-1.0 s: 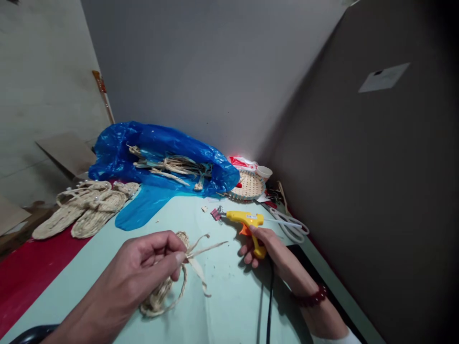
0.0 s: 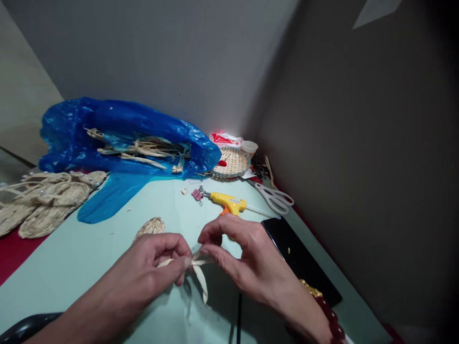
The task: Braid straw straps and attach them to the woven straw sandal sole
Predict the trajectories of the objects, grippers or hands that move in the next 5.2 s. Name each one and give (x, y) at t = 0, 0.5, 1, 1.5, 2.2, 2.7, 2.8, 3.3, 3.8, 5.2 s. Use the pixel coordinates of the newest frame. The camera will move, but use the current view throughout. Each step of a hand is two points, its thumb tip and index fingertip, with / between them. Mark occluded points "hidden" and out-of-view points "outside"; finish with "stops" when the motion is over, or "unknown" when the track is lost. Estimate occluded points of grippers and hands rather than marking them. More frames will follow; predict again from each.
woven straw sandal sole with braided straps: (147, 247) (134, 273) (132, 276) (136, 277) (138, 275) (140, 269) (139, 263) (139, 238) (145, 235) (148, 233)
left hand: (198, 261)/(187, 272) (183, 254)/(176, 266) (183, 246)/(174, 258) (183, 236)/(177, 245) (182, 233)/(172, 244) (180, 235)/(178, 248) (181, 236)/(179, 249) (181, 246)/(182, 245) (186, 247)/(187, 248) (188, 258)/(189, 264)
right hand: (204, 248)/(202, 249) (199, 268)/(190, 279) (199, 270)/(190, 287) (193, 273)/(184, 276) (192, 271)/(177, 262) (197, 261)/(182, 261) (202, 253)/(184, 255) (202, 237)/(203, 244) (205, 235)/(205, 240) (202, 245)/(208, 241)

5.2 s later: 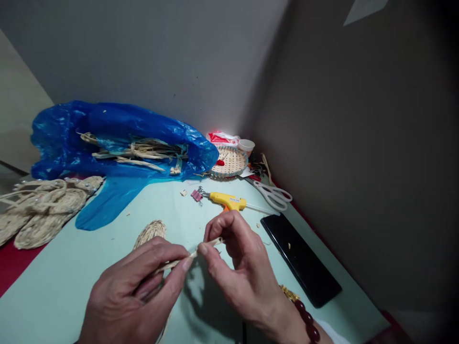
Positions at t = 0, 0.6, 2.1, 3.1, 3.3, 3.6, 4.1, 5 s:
woven straw sandal sole with braided straps: (149, 238) (148, 239) (141, 280) (123, 296) (119, 289) (117, 278) (120, 278) (129, 275)
left hand: (191, 260)/(192, 267) (195, 260)/(196, 266) (177, 229)/(172, 250) (181, 231)/(179, 255) (170, 232)/(173, 245) (129, 234)/(136, 243) (139, 247)/(143, 261) (137, 259)/(140, 267)
right hand: (205, 247)/(211, 243) (195, 254)/(196, 261) (220, 224)/(205, 206) (189, 254)/(185, 262) (192, 252)/(196, 267) (192, 253)/(198, 272) (201, 228)/(200, 234) (162, 273)/(176, 270)

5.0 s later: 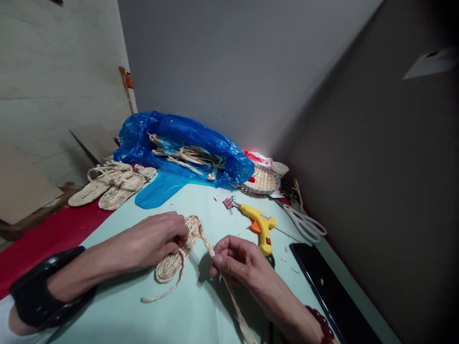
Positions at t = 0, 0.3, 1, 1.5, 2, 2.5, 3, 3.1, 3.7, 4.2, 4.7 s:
woven straw sandal sole with braided straps: (176, 251) (178, 255) (184, 256) (188, 258) (191, 255) (192, 254) (184, 257) (183, 257) (186, 249) (183, 249) (179, 252)
left hand: (179, 242)/(180, 250) (196, 235)/(192, 246) (219, 235)/(216, 226) (223, 238)/(220, 231) (223, 230)/(219, 237) (216, 233)/(213, 235) (211, 234)/(207, 240) (209, 235)/(205, 243) (217, 243)/(207, 257) (214, 249)/(204, 257) (212, 250)/(199, 261)
right hand: (209, 256)/(214, 260) (221, 249)/(223, 254) (222, 249)/(223, 258) (216, 256)/(213, 277) (208, 260)/(213, 272) (211, 268)/(209, 274) (209, 264)/(210, 279) (212, 265)/(211, 279) (213, 266)/(213, 284) (217, 262)/(218, 281) (218, 260)/(219, 279)

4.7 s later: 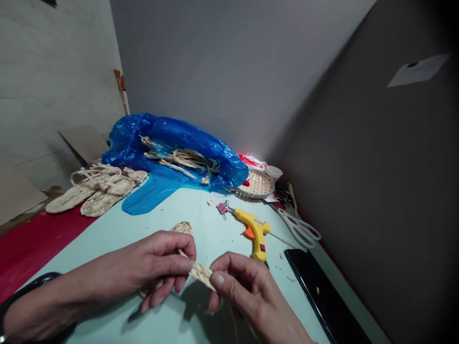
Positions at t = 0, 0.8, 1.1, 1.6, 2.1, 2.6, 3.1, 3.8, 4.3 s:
woven straw sandal sole with braided straps: (164, 264) (161, 264) (156, 268) (156, 267) (159, 270) (174, 253) (177, 254) (172, 265) (166, 262)
left hand: (202, 261)/(188, 273) (199, 256)/(188, 265) (197, 257)/(190, 270) (197, 255)/(197, 263) (201, 255)/(202, 255) (181, 259)/(213, 243) (185, 267)/(213, 246) (179, 232)/(198, 231) (174, 222)/(190, 225)
right hand: (207, 272)/(209, 293) (201, 280)/(210, 301) (200, 280)/(211, 302) (194, 286)/(199, 308) (206, 280)/(207, 295) (210, 276)/(208, 296) (210, 268)/(211, 293) (193, 285)/(182, 298) (192, 285)/(185, 298)

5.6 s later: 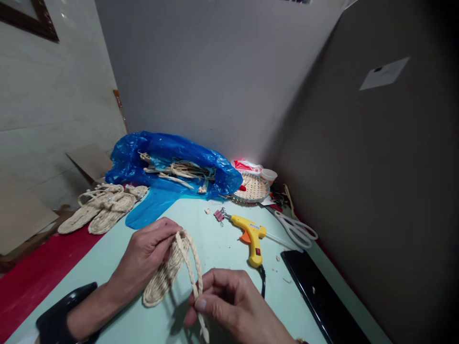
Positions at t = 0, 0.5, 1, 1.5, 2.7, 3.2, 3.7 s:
left hand: (176, 232)/(185, 241) (170, 235)/(184, 241) (170, 248)/(190, 244) (170, 244)/(189, 243) (167, 255)/(190, 238) (171, 258)/(189, 243) (172, 236)/(188, 236)
right hand: (188, 299)/(194, 311) (193, 293)/(190, 288) (202, 281)/(201, 269) (203, 281)/(189, 293) (217, 299)/(212, 301) (205, 329)/(211, 336) (202, 273)/(204, 287)

